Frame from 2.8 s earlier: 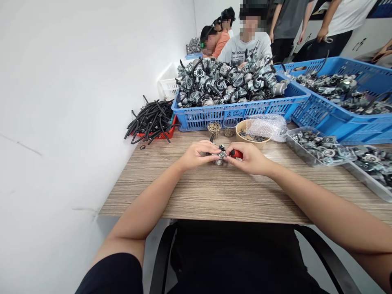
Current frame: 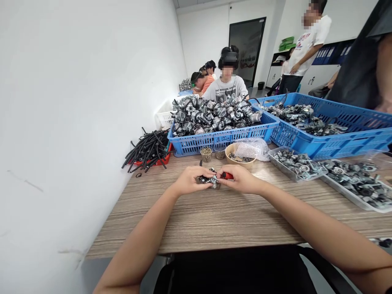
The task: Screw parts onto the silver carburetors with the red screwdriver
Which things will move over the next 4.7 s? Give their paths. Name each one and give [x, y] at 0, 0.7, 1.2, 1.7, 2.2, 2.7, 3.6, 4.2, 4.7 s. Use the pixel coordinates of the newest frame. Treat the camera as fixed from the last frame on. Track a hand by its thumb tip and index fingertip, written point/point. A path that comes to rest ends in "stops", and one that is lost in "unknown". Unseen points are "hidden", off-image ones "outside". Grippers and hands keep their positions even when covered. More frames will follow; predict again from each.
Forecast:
red screwdriver: [228, 176] [229, 176] [229, 177] [230, 178] [231, 177] [229, 178] [239, 163] [240, 140] [235, 141]
right hand: [217, 181]/[218, 181] [218, 180]/[220, 181] [219, 181]/[220, 181] [221, 183]/[220, 183] [221, 182]/[221, 182] [219, 181]/[219, 182] [229, 162]/[231, 169] [244, 113]/[246, 131] [231, 131]/[235, 142]

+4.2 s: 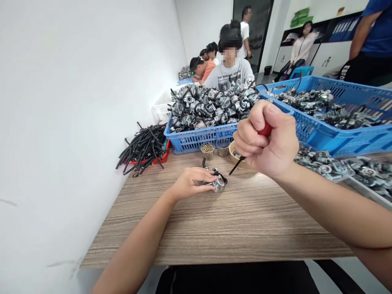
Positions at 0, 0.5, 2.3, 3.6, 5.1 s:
red screwdriver: [252, 142] [244, 142] [244, 168] [239, 169] [228, 172]
right hand: [261, 104]/[261, 130] [240, 129]/[244, 143] [244, 178]/[242, 187] [244, 171]/[239, 167] [218, 168]/[237, 164]

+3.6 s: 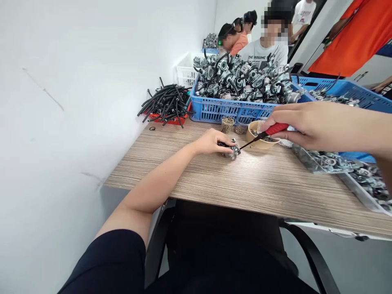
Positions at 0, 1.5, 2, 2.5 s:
red screwdriver: [268, 132] [259, 132] [257, 132] [255, 132]
left hand: [232, 153]/[237, 147] [232, 153]/[236, 146] [234, 155]/[236, 145] [248, 145]/[249, 143]
right hand: [275, 133]/[267, 133] [253, 125]/[269, 127] unknown

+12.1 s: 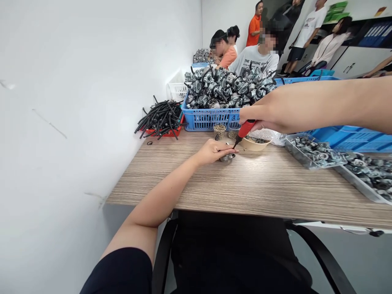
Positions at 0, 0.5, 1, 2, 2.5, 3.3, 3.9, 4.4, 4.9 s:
right hand: [249, 130]/[248, 126] [236, 131]/[260, 122] [247, 132]/[250, 124] [247, 128]/[257, 123] [242, 127]/[261, 127] [250, 131]/[260, 124] [249, 132]/[246, 126] [246, 130]/[256, 126] unknown

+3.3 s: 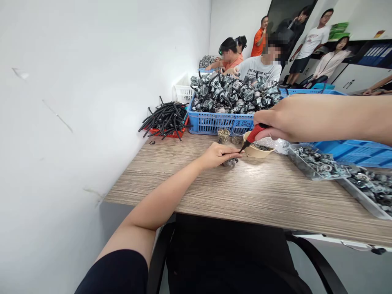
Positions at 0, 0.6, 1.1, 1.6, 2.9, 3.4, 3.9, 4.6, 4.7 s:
right hand: [257, 137]/[267, 131] [258, 139]/[253, 132] [254, 136]/[263, 132] unknown

